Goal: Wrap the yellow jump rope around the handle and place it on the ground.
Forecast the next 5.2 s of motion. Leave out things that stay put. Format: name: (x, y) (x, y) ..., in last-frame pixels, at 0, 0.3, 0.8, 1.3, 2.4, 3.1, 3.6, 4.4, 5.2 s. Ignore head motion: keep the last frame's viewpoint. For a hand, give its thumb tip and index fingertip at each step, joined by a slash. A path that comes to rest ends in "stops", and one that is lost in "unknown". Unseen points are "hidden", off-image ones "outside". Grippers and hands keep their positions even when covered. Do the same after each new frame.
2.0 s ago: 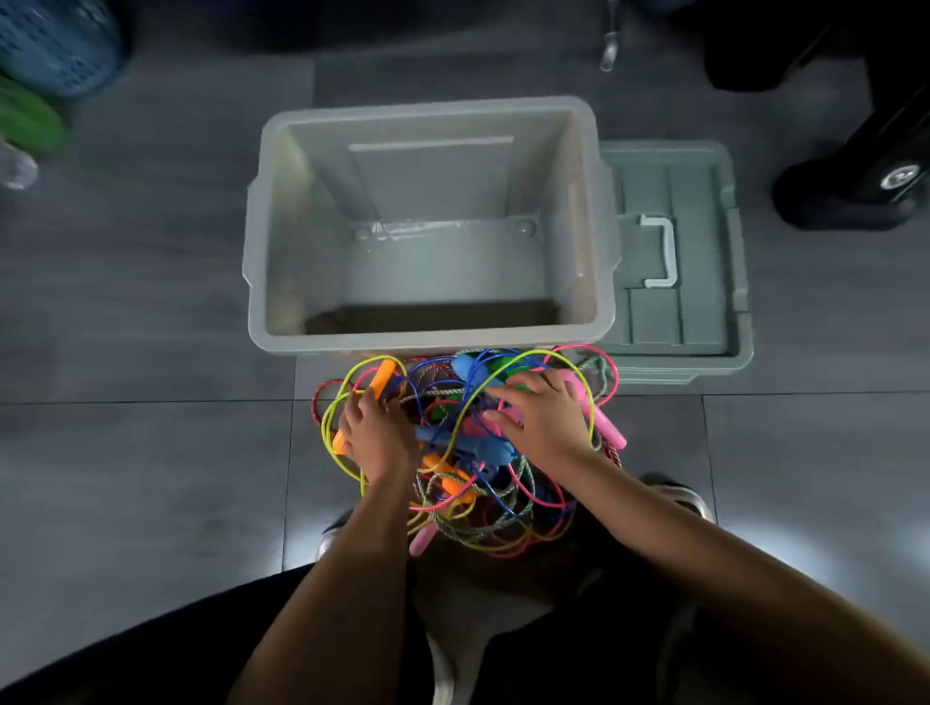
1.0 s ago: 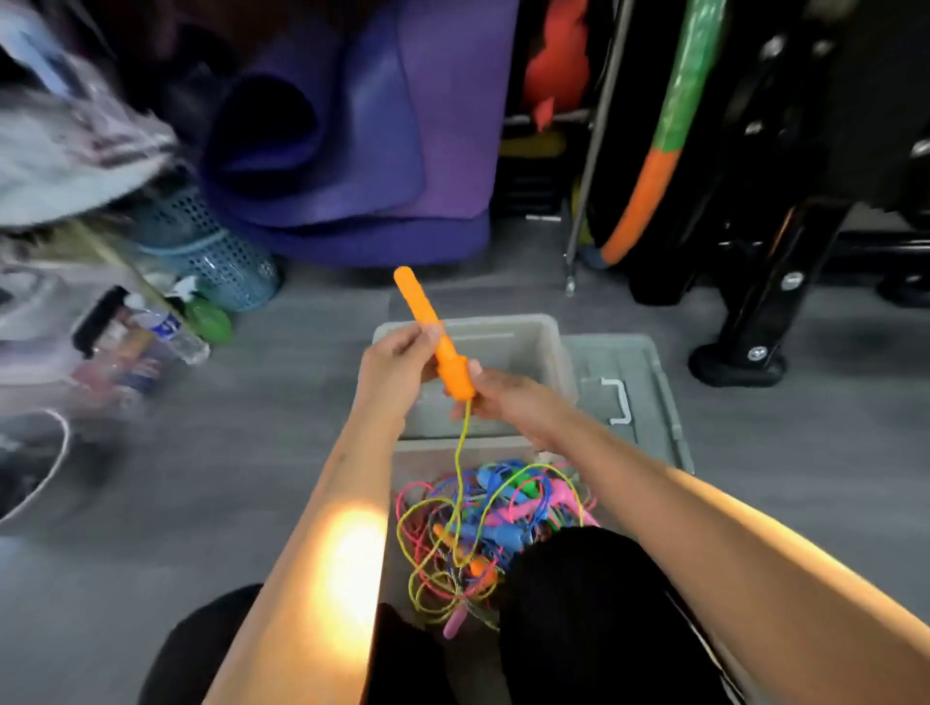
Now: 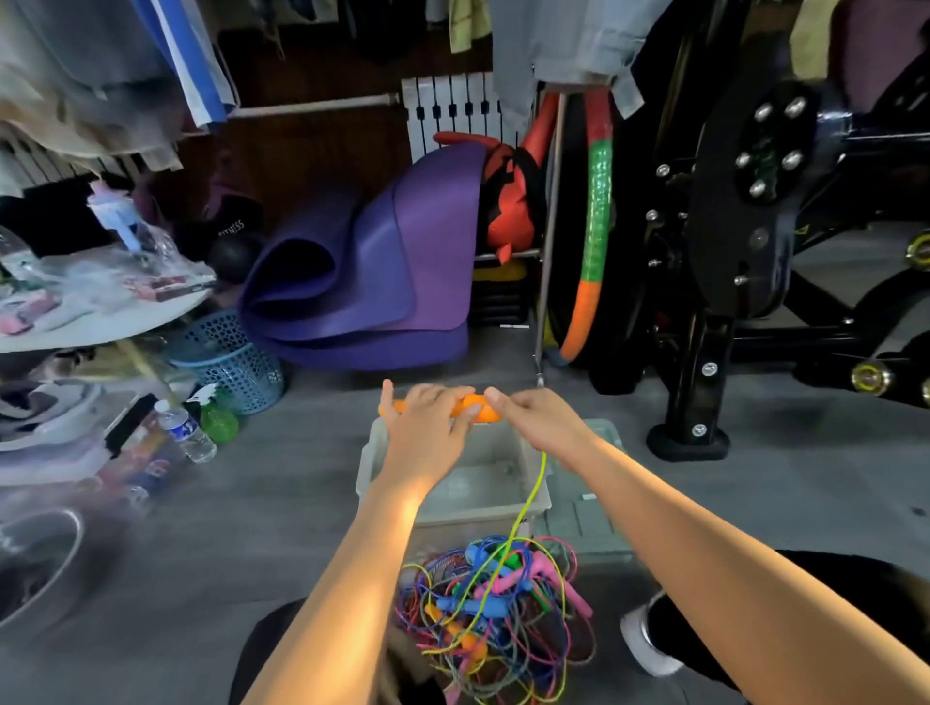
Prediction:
yellow jump rope with orange handles: (477, 410) (460, 404) (424, 405) (418, 409) (445, 403) (455, 394) (429, 389) (455, 389) (464, 395)
left hand: (472, 400)/(472, 384) (447, 391)/(451, 412) (442, 395)/(440, 405) (450, 405)/(452, 406) (463, 400)/(463, 405) (473, 391)/(476, 377) (448, 378)/(450, 383) (474, 383)/(477, 384) (484, 389)/(490, 382)
right hand: (484, 388)/(523, 419) (498, 412)/(499, 424) (495, 394)/(503, 405) (469, 412)/(479, 428) (488, 414)/(512, 428) (494, 383)/(492, 388) (497, 420)/(509, 427) (483, 374)/(486, 377) (488, 384)/(494, 394)

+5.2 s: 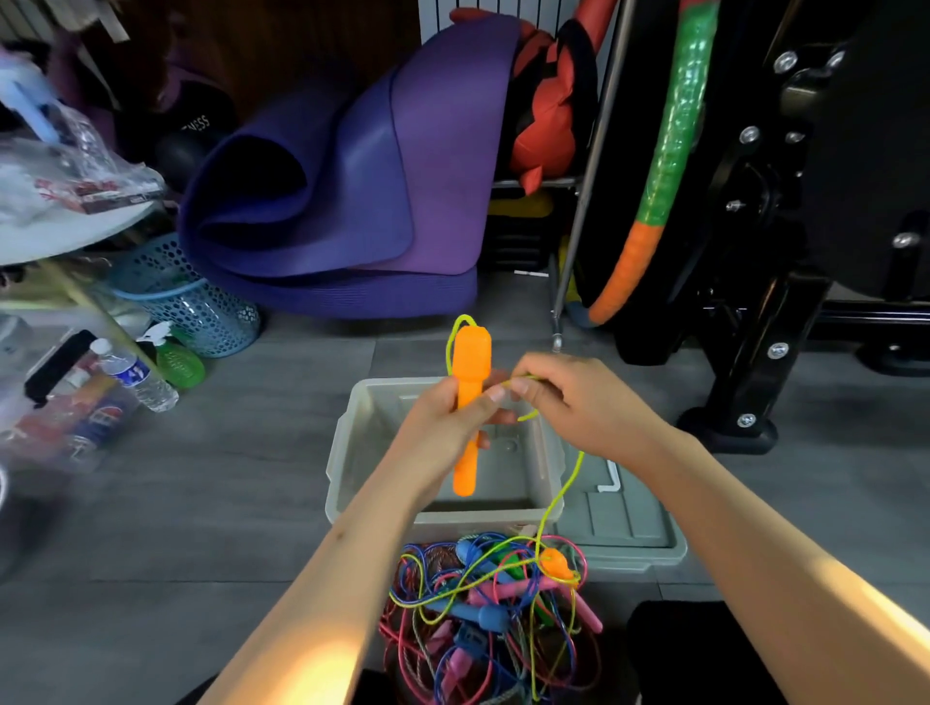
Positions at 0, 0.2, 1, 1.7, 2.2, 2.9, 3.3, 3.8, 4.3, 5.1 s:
yellow jump rope with orange handles: (469, 392) (444, 384) (439, 381) (468, 392) (432, 384) (475, 398) (420, 378) (462, 384) (409, 380) (478, 394)
left hand: (500, 387)/(511, 376) (473, 372)/(476, 377) (466, 366)/(468, 374) (498, 385)/(505, 391) (459, 372)/(462, 371) (502, 391)/(507, 395) (446, 360)/(450, 365) (488, 378)/(496, 385) (434, 361)/(442, 365) (507, 385)/(517, 386)
right hand: (508, 381)/(515, 394) (516, 394)/(543, 418) (522, 406)/(544, 418) (516, 366)/(531, 385) (562, 337)/(562, 350) (513, 372)/(524, 375) (535, 382)/(546, 402) (518, 365)/(527, 370) (592, 317)/(578, 325) (522, 371)/(514, 370)

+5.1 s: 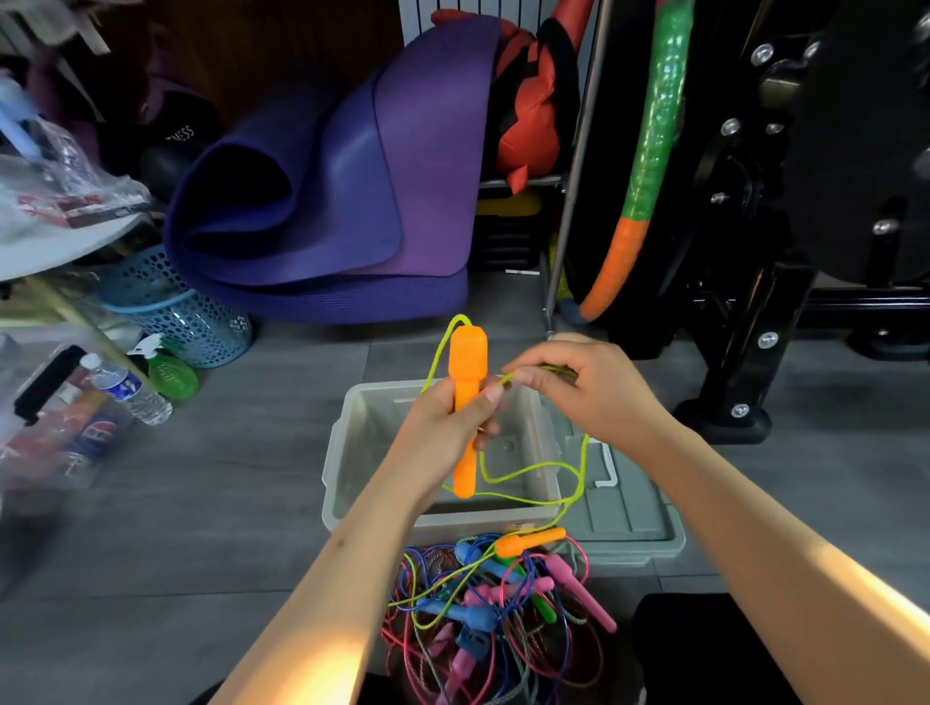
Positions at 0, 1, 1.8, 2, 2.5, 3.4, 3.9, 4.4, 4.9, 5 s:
yellow jump rope with orange handles: (466, 395) (453, 389) (442, 383) (468, 393) (416, 383) (415, 382) (447, 381) (408, 372) (471, 390) (449, 382)
left hand: (495, 385)/(505, 385) (484, 384)/(488, 387) (472, 371)/(473, 356) (500, 385)/(510, 368) (441, 368)/(448, 371) (439, 358)/(446, 363) (476, 368)/(484, 352) (434, 354)/(438, 363) (498, 382)/(509, 378) (477, 371)/(481, 377)
right hand: (509, 370)/(502, 369) (513, 388)/(530, 393) (559, 327)/(567, 338) (514, 364)/(521, 374) (564, 364)/(568, 385) (561, 351)/(569, 367) (533, 353)/(543, 352) (546, 402)/(570, 421) (514, 358)/(520, 366) (519, 375)/(532, 379)

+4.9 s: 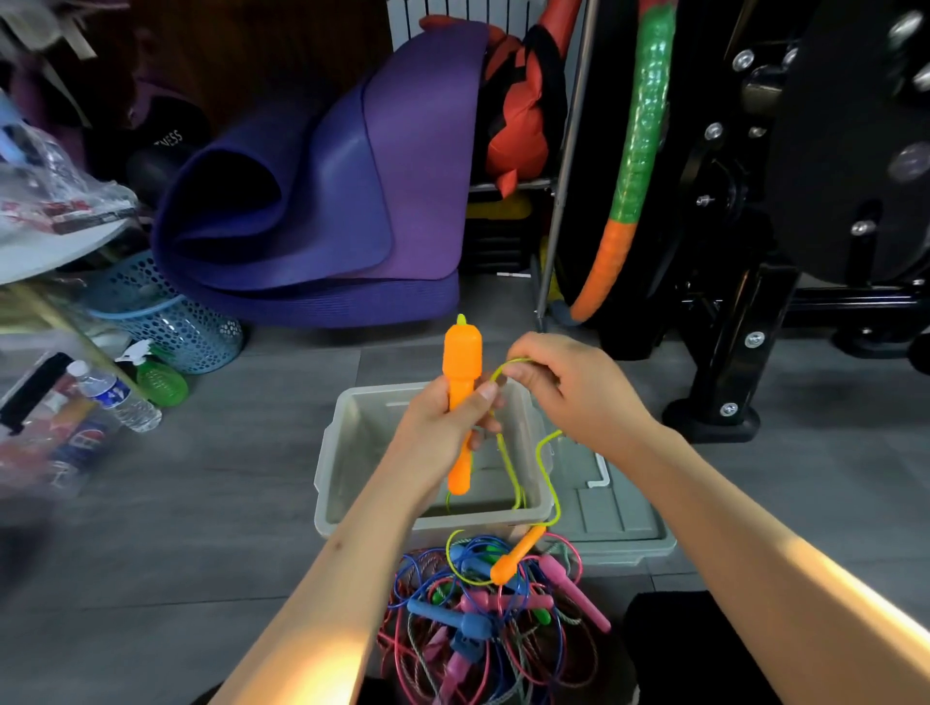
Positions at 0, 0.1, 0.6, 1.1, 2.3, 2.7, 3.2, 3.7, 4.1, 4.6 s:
yellow jump rope with orange handles: (461, 392) (439, 385) (435, 389) (393, 380) (440, 384) (393, 382) (441, 389) (420, 388) (441, 384) (428, 386)
left hand: (487, 384)/(499, 380) (466, 373)/(470, 379) (462, 372)/(464, 352) (419, 359)/(421, 362) (468, 371)/(476, 374) (418, 359)/(421, 353) (468, 376)/(473, 380) (447, 371)/(452, 358) (466, 372)/(470, 384) (459, 368)/(467, 356)
right hand: (502, 360)/(508, 368) (508, 377)/(522, 381) (520, 355)/(521, 356) (524, 397)/(520, 405) (499, 369)/(496, 368) (542, 353)/(539, 365) (500, 394)/(512, 398) (530, 359)/(536, 366) (503, 395)/(522, 400) (517, 367)/(522, 387)

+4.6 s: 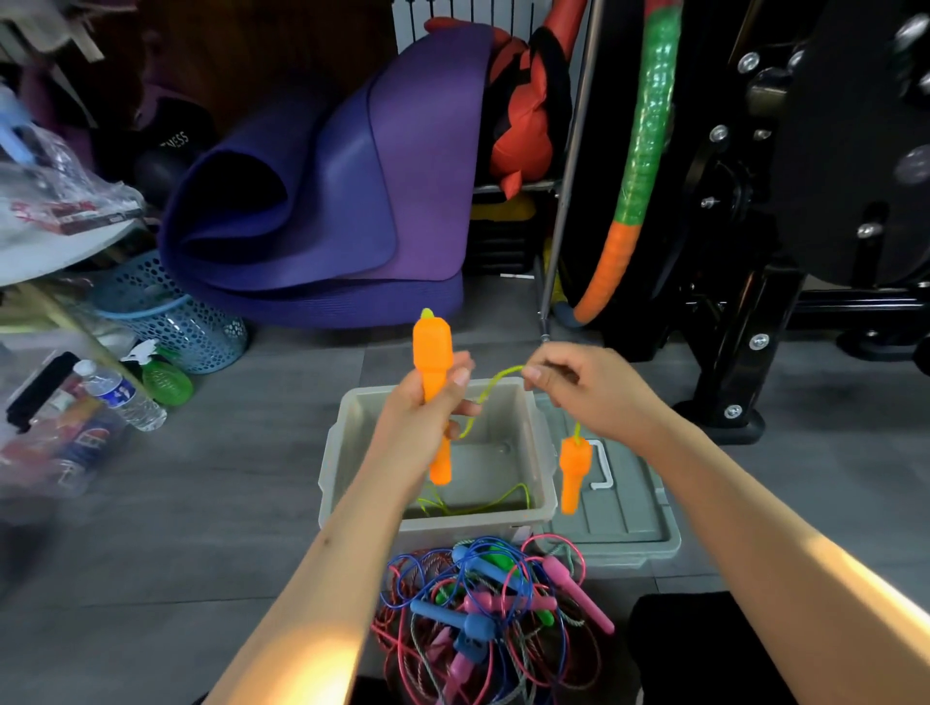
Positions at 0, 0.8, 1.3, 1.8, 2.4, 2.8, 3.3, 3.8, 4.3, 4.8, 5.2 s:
yellow jump rope with orange handles: (434, 387) (449, 407) (498, 425) (494, 428) (464, 412) (465, 404) (463, 401) (461, 400) (461, 396) (454, 393) (453, 388)
left hand: (465, 369)/(473, 357) (475, 394)/(477, 400) (521, 432)/(538, 436) (519, 438)/(537, 435) (489, 417)/(507, 414) (489, 405)/(502, 400) (485, 404)/(498, 398) (485, 399)/(499, 395) (485, 398)/(501, 393) (476, 391)/(492, 387) (474, 387)/(489, 383)
right hand: (523, 368)/(527, 387) (530, 373)/(532, 363) (527, 350)/(524, 350) (522, 357)/(510, 355) (532, 345)/(504, 354) (521, 366)/(524, 369) (530, 359)/(526, 391) (531, 366)/(527, 375) (535, 347)/(526, 383) (522, 378)/(518, 347) (522, 367)/(520, 372)

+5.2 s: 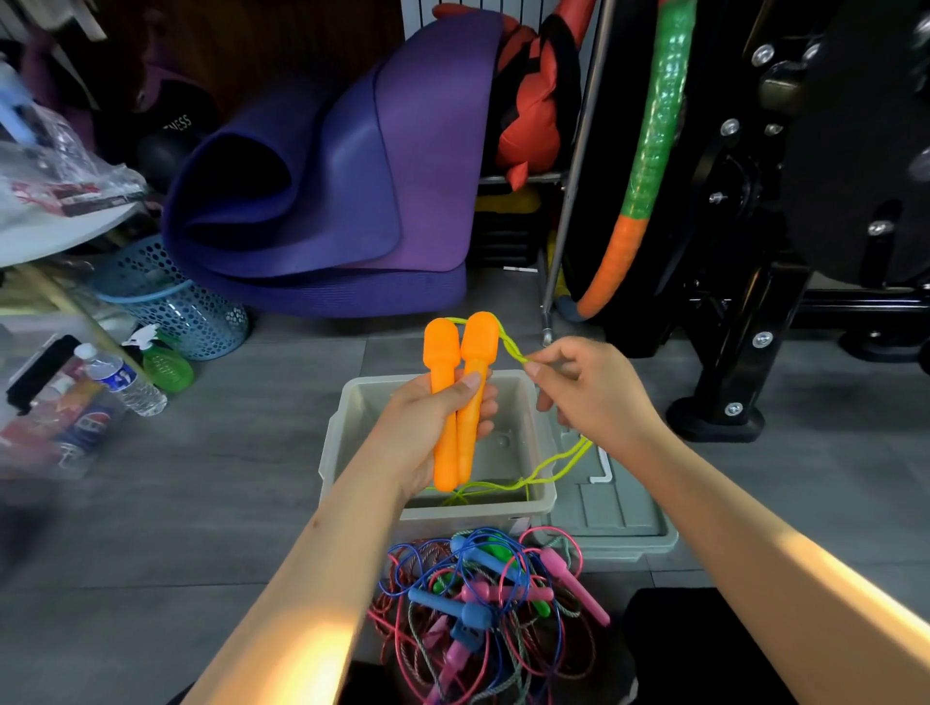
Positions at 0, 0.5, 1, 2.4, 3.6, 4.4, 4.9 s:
yellow jump rope with orange handles: (458, 378) (454, 382) (486, 439) (482, 420) (489, 372) (480, 387) (473, 386)
left hand: (479, 377)/(494, 373) (475, 385)/(486, 384) (518, 447)/(521, 460) (502, 403)/(493, 401) (493, 396)/(501, 402) (492, 358)/(488, 406) (485, 368)/(477, 411)
right hand: (527, 358)/(525, 363) (513, 406)/(508, 405) (501, 414)/(483, 414) (501, 395)/(501, 405) (514, 373)/(518, 379) (505, 388)/(507, 385) (509, 406)/(525, 413)

